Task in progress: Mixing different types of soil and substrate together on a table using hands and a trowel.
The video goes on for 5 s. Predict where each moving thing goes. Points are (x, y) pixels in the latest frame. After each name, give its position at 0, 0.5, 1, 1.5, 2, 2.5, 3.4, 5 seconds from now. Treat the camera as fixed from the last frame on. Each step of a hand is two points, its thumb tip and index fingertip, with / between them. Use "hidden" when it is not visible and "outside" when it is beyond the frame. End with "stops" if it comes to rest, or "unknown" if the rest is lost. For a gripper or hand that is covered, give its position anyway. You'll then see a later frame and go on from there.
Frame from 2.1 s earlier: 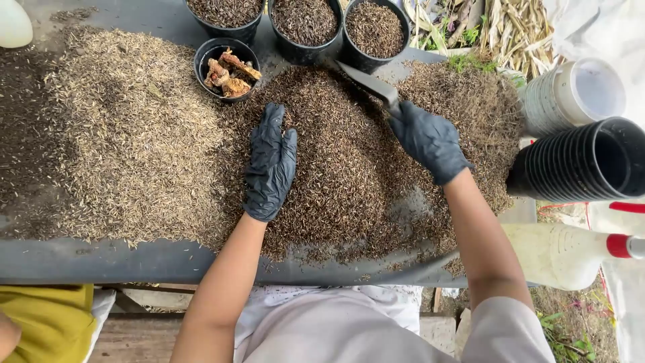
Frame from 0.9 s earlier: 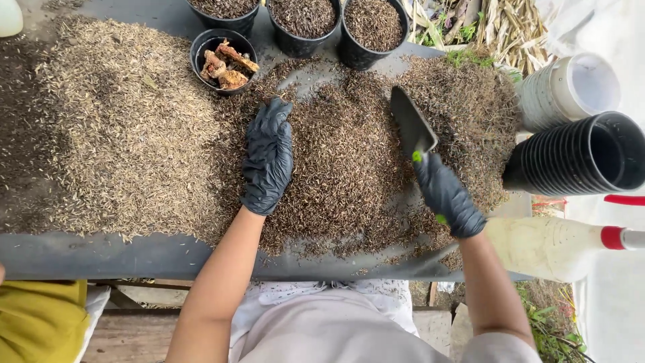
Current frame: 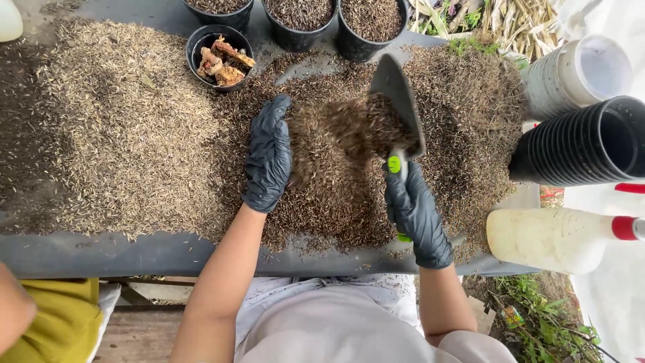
garden trowel with green and black handle: (398, 131) (460, 205) (381, 184) (404, 174) (403, 138) (414, 266) (321, 234) (380, 116)
pile of dark soil and rice husk mix: (331, 166) (335, 160) (329, 164) (333, 166) (334, 167) (342, 159) (324, 151) (331, 161)
left hand: (291, 120)/(292, 98) (283, 130)/(295, 98) (323, 143)/(324, 112) (285, 124)/(282, 102) (300, 131)/(301, 102) (303, 137)/(311, 109) (237, 114)/(262, 87) (283, 122)/(278, 93)
right hand: (386, 171)/(385, 167) (475, 231)/(483, 212) (377, 200)/(380, 188) (397, 189)/(402, 177) (415, 176)/(423, 153) (447, 282)/(436, 267) (341, 243)/(349, 239) (390, 154)/(404, 140)

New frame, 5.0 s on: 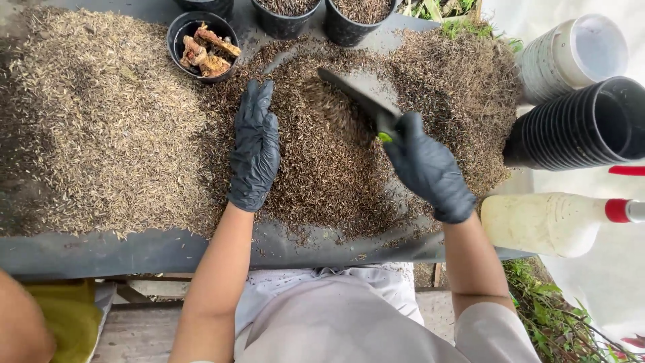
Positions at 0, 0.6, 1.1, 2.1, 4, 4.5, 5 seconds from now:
garden trowel with green and black handle: (371, 109) (400, 141) (400, 141) (400, 146) (403, 167) (377, 187) (362, 139)
left hand: (272, 118)/(265, 88) (278, 122)/(264, 88) (277, 121)/(273, 92) (275, 119)/(276, 97) (276, 121)/(271, 92) (283, 123)/(277, 91) (261, 120)/(248, 87)
right hand: (383, 148)/(397, 133) (409, 119)/(433, 119) (371, 31)/(366, 28) (404, 182)/(418, 166) (423, 215)/(413, 195) (372, 209)/(364, 191) (366, 209)/(372, 171)

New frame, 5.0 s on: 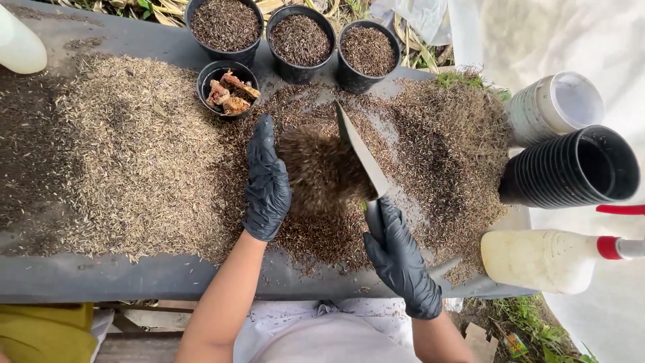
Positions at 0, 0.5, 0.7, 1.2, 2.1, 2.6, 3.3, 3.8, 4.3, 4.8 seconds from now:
garden trowel with green and black handle: (367, 171) (377, 201) (376, 206) (378, 205) (422, 226) (399, 212) (388, 160) (393, 175) (420, 172) (370, 212)
pile of dark soil and rice husk mix: (324, 184) (321, 185) (323, 185) (325, 184) (339, 186) (339, 188) (333, 188) (334, 184) (331, 185) (326, 181)
left hand: (277, 151)/(267, 122) (302, 151)/(283, 123) (285, 152)/(279, 129) (288, 152)/(291, 134) (341, 154)/(336, 121) (334, 160)/(325, 118) (307, 144)/(298, 117) (300, 141)/(290, 113) (315, 154)/(313, 127) (341, 160)/(335, 133)
right hand: (369, 237)/(375, 201) (390, 249)/(379, 230) (385, 248)/(368, 226) (381, 240)/(371, 229) (424, 236)/(431, 236) (399, 221)/(401, 204) (391, 198)/(397, 186) (390, 193)/(393, 177) (438, 215)/(445, 190) (366, 217)/(367, 206)

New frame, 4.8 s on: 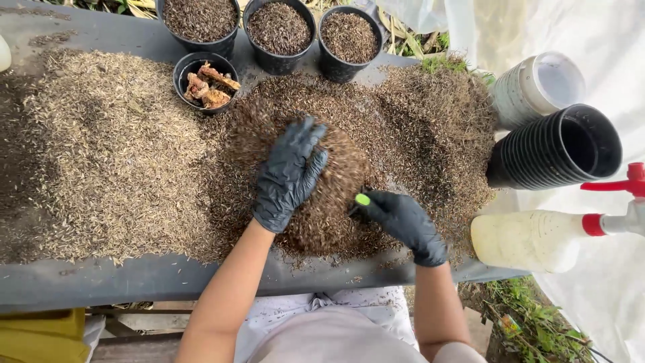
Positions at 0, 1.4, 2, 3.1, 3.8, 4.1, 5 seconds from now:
garden trowel with green and black handle: (361, 201) (382, 101) (295, 92) (390, 172) (447, 209) (389, 232) (362, 212)
left hand: (328, 150)/(320, 122) (298, 142)/(277, 110) (290, 137)/(262, 112) (293, 142)/(276, 114) (312, 152)/(311, 120) (326, 161)/(320, 124) (331, 167)/(329, 130)
right hand: (358, 206)/(359, 195) (398, 134)/(403, 122) (340, 106)/(308, 100) (377, 208)/(381, 181) (466, 244)/(472, 224) (400, 247)/(398, 232) (361, 220)/(366, 207)

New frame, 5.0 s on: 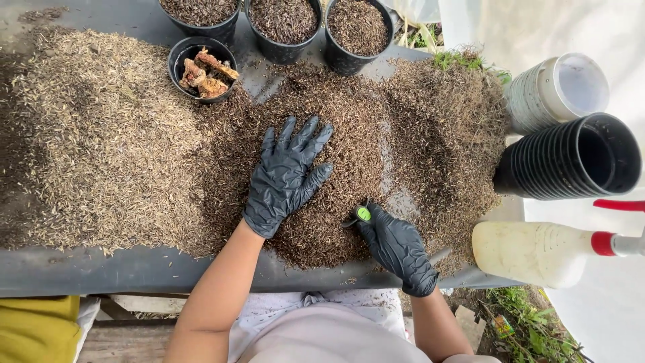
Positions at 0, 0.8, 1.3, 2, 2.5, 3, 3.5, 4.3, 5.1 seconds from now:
garden trowel with green and black handle: (361, 214) (362, 214) (363, 212) (384, 161) (375, 244) (381, 202) (384, 139) (404, 120) (387, 177)
pile of dark soil and rice husk mix: (322, 173) (325, 173) (325, 174) (331, 187) (330, 181) (324, 177) (329, 170) (325, 177) (326, 179)
left hand: (331, 167)/(331, 128) (333, 168)/(331, 126) (334, 172)/(326, 120) (305, 158)/(299, 115) (315, 156)/(319, 124) (275, 131)/(285, 104) (290, 138)/(278, 105) (276, 131)/(262, 98) (268, 130)/(270, 105)
right hand: (359, 223)/(365, 209) (361, 225)/(368, 209) (357, 223)/(363, 206) (402, 188)/(410, 173) (374, 246)/(384, 224) (393, 220)/(404, 219) (392, 175)/(402, 160) (413, 153)/(422, 139) (394, 187)/(384, 182)

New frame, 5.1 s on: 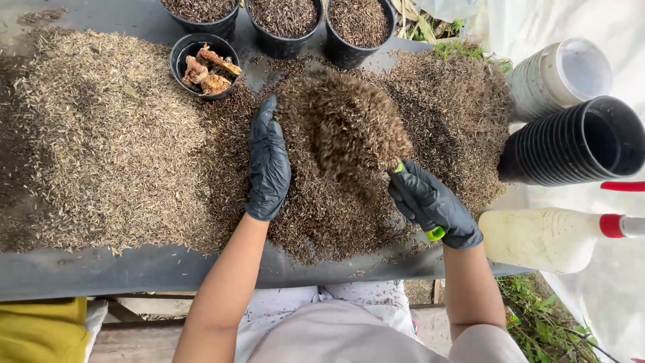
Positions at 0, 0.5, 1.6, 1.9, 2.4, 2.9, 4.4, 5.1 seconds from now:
garden trowel with green and black handle: (395, 166) (427, 157) (390, 138) (385, 141) (392, 114) (408, 116) (432, 161) (359, 244)
left hand: (276, 122)/(276, 97) (285, 125)/(284, 97) (278, 126)/(272, 93) (282, 122)/(276, 97) (288, 126)/(277, 97) (273, 116)/(260, 87) (287, 122)/(280, 97) (291, 122)/(290, 98)
right hand: (402, 176)/(392, 171) (437, 194)/(443, 183) (407, 154)/(398, 150) (403, 169)/(416, 153) (404, 144)/(413, 139) (414, 160)/(419, 144) (448, 201)/(454, 184) (383, 239)/(380, 222)

